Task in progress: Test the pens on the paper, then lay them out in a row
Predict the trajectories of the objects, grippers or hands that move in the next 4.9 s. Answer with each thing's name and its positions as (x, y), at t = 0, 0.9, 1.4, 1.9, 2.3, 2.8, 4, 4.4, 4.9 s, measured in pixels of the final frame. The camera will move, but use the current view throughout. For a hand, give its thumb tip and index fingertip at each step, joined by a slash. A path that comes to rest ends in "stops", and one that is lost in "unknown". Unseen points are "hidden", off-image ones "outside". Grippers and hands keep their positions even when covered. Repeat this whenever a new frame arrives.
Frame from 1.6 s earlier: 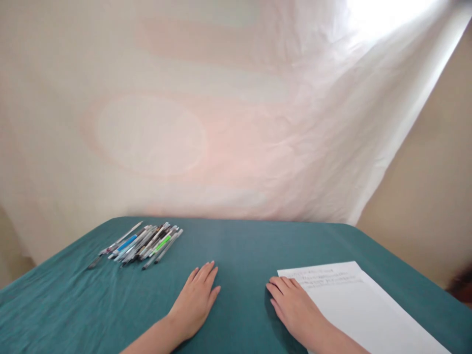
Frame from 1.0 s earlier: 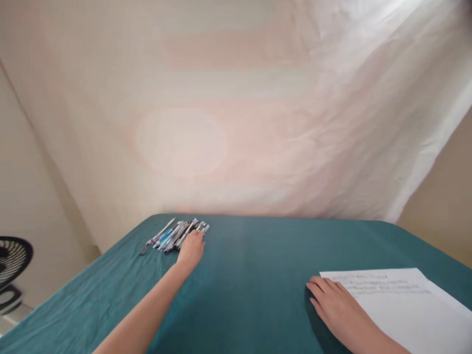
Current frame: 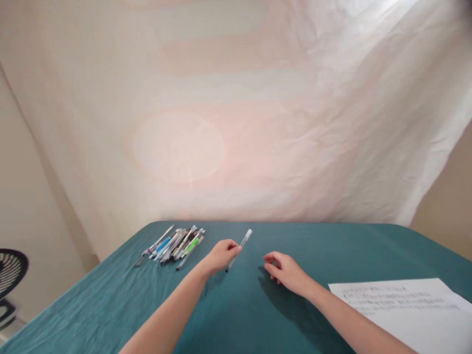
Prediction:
clear gray pen: (238, 251) (262, 271) (261, 273) (247, 278) (223, 266) (222, 263) (227, 249) stops
small clear pen cap: (248, 234) (264, 245) (262, 245) (260, 244) (226, 238) (220, 236) stops
left hand: (239, 248)/(238, 253) (268, 244)/(271, 251) (269, 245)/(271, 254) (251, 249)/(254, 253) (224, 246)/(227, 245) (223, 245)/(226, 244) (226, 243)/(230, 237) (231, 246)/(234, 242) (230, 246)/(232, 243)
right hand: (267, 263)/(263, 261) (266, 239)/(265, 249) (267, 241)/(268, 251) (261, 237)/(260, 243) (227, 235)/(228, 234) (221, 233)/(222, 234) (238, 269)/(238, 276) (240, 264)/(242, 273) (240, 263)/(241, 272)

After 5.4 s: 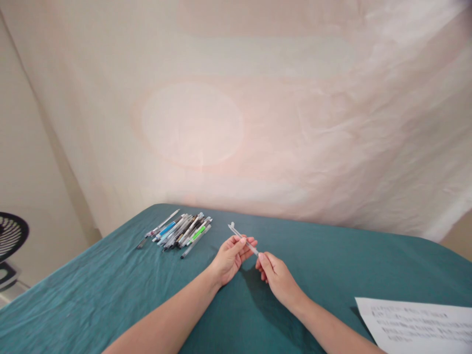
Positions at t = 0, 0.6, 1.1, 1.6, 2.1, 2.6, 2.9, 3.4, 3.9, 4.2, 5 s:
clear gray pen: (245, 241) (245, 242) (244, 242) (244, 242) (243, 243) (242, 242) (243, 242) (243, 242) (239, 238) (212, 218) (227, 237)
thin black ink refill: hidden hidden hidden hidden hidden hidden hidden hidden (250, 258) (242, 250) (245, 244)
left hand: (245, 241)/(245, 239) (245, 240)/(242, 242) (245, 240)/(241, 242) (245, 241)/(241, 243) (244, 239)/(240, 242) (243, 239)/(240, 241) (244, 239)/(241, 241) (244, 239)/(241, 241) (239, 234)/(237, 236) (212, 215)/(214, 216) (230, 237)/(227, 232)
right hand: (262, 254)/(258, 269) (258, 257)/(257, 266) (263, 252)/(257, 264) (260, 255)/(258, 266) (257, 258)/(257, 267) (256, 258)/(256, 269) (254, 261)/(255, 270) (252, 265)/(256, 270) (253, 265)/(253, 271) (254, 267)/(253, 275) (256, 262)/(256, 271)

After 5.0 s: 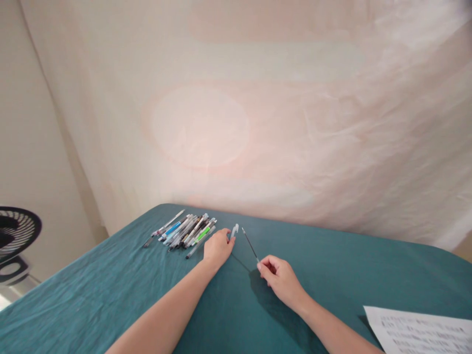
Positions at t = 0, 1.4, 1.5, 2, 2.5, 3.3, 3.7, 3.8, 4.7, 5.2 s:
clear gray pen: (199, 246) (199, 246) (199, 246) (199, 246) (199, 246) (199, 246) (199, 246) (199, 246) (202, 241) (215, 233)
thin black ink refill: (251, 246) (240, 244) (240, 244) (240, 243) (235, 244) hidden hidden hidden (233, 240) (233, 240)
left hand: (235, 238)/(232, 234) (231, 238)/(234, 236) (231, 239)/(233, 235) (231, 241)/(234, 236) (233, 242)/(234, 236) (237, 248)/(238, 239) (234, 246)/(236, 239) (233, 246)/(236, 239) (209, 235)/(208, 233) (219, 230)/(216, 231)
right hand: (261, 265)/(261, 273) (240, 237)/(240, 239) (240, 234)/(238, 234) (242, 232)/(239, 231) (241, 241)/(236, 236) (244, 236)/(236, 232) (242, 237)/(234, 234) (242, 238)/(234, 234) (247, 237)/(238, 232) (246, 230)/(242, 229)

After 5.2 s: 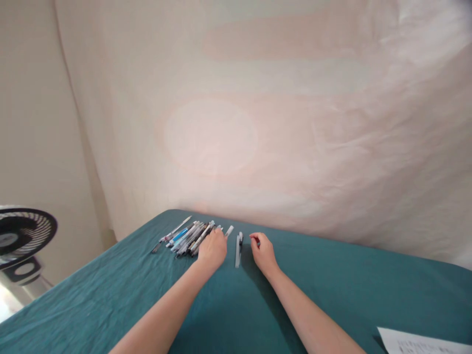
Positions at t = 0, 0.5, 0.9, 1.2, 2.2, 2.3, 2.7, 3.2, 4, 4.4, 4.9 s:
clear gray pen: (223, 241) (256, 272) (261, 281) (257, 281) (260, 278) (259, 277) (259, 276) (259, 275) (267, 264) (270, 256) (266, 255)
small clear pen cap: (230, 230) (257, 244) (258, 249) (257, 249) (247, 235) stops
left hand: (226, 238)/(224, 239) (258, 252)/(260, 256) (261, 249)/(266, 256) (260, 247)/(262, 257) (258, 252)/(263, 255) (258, 252)/(263, 255) (258, 252)/(262, 254) (257, 253)/(262, 254) (262, 250)/(267, 247) (272, 258)/(276, 256) (268, 254)/(268, 251)
right hand: (253, 239)/(249, 238) (258, 238)/(256, 245) (259, 247)/(258, 253) (257, 245)/(260, 252) (247, 231)/(248, 233) (247, 231)/(248, 233) (247, 231)/(247, 235) (250, 231)/(247, 234) (273, 282)/(276, 293) (280, 271)/(277, 284) (285, 268)/(284, 286)

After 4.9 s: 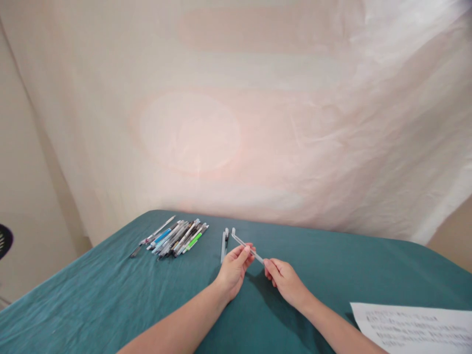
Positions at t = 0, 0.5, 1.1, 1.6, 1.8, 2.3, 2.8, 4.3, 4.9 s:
clear gray pen: (249, 250) (247, 249) (248, 251) (247, 250) (247, 250) (247, 250) (247, 250) (246, 251) (218, 221)
left hand: (250, 249)/(251, 246) (249, 247)/(250, 246) (250, 247)/(249, 249) (248, 247)/(248, 252) (247, 247)/(247, 252) (248, 246)/(246, 253) (249, 247)/(247, 254) (248, 247)/(246, 253) (223, 221)/(223, 220)
right hand: (266, 260)/(267, 277) (267, 260)/(266, 272) (263, 267)/(263, 277) stops

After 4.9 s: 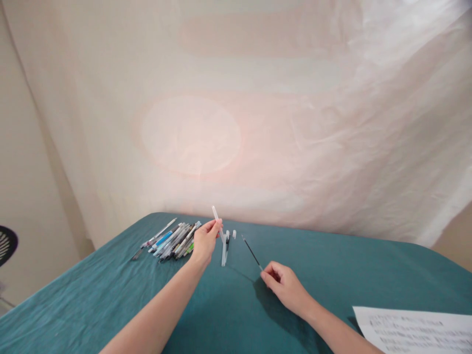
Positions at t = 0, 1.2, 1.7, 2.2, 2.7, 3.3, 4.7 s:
clear gray pen: (219, 224) hidden hidden hidden hidden (235, 249) (233, 252)
thin black ink refill: (252, 254) (259, 247) (244, 242) (244, 242) (243, 241) hidden hidden
left hand: (223, 224)/(223, 223) (255, 245)/(255, 254) (246, 236)/(245, 245) (245, 242)/(238, 240) (243, 244)/(238, 237) (234, 239)/(229, 239) (225, 262)/(223, 246)
right hand: (264, 274)/(266, 282) (268, 266)/(269, 276) (266, 271)/(263, 270) (267, 271)/(263, 273) (266, 271)/(264, 273) (264, 274)/(266, 275) (233, 237)/(230, 237)

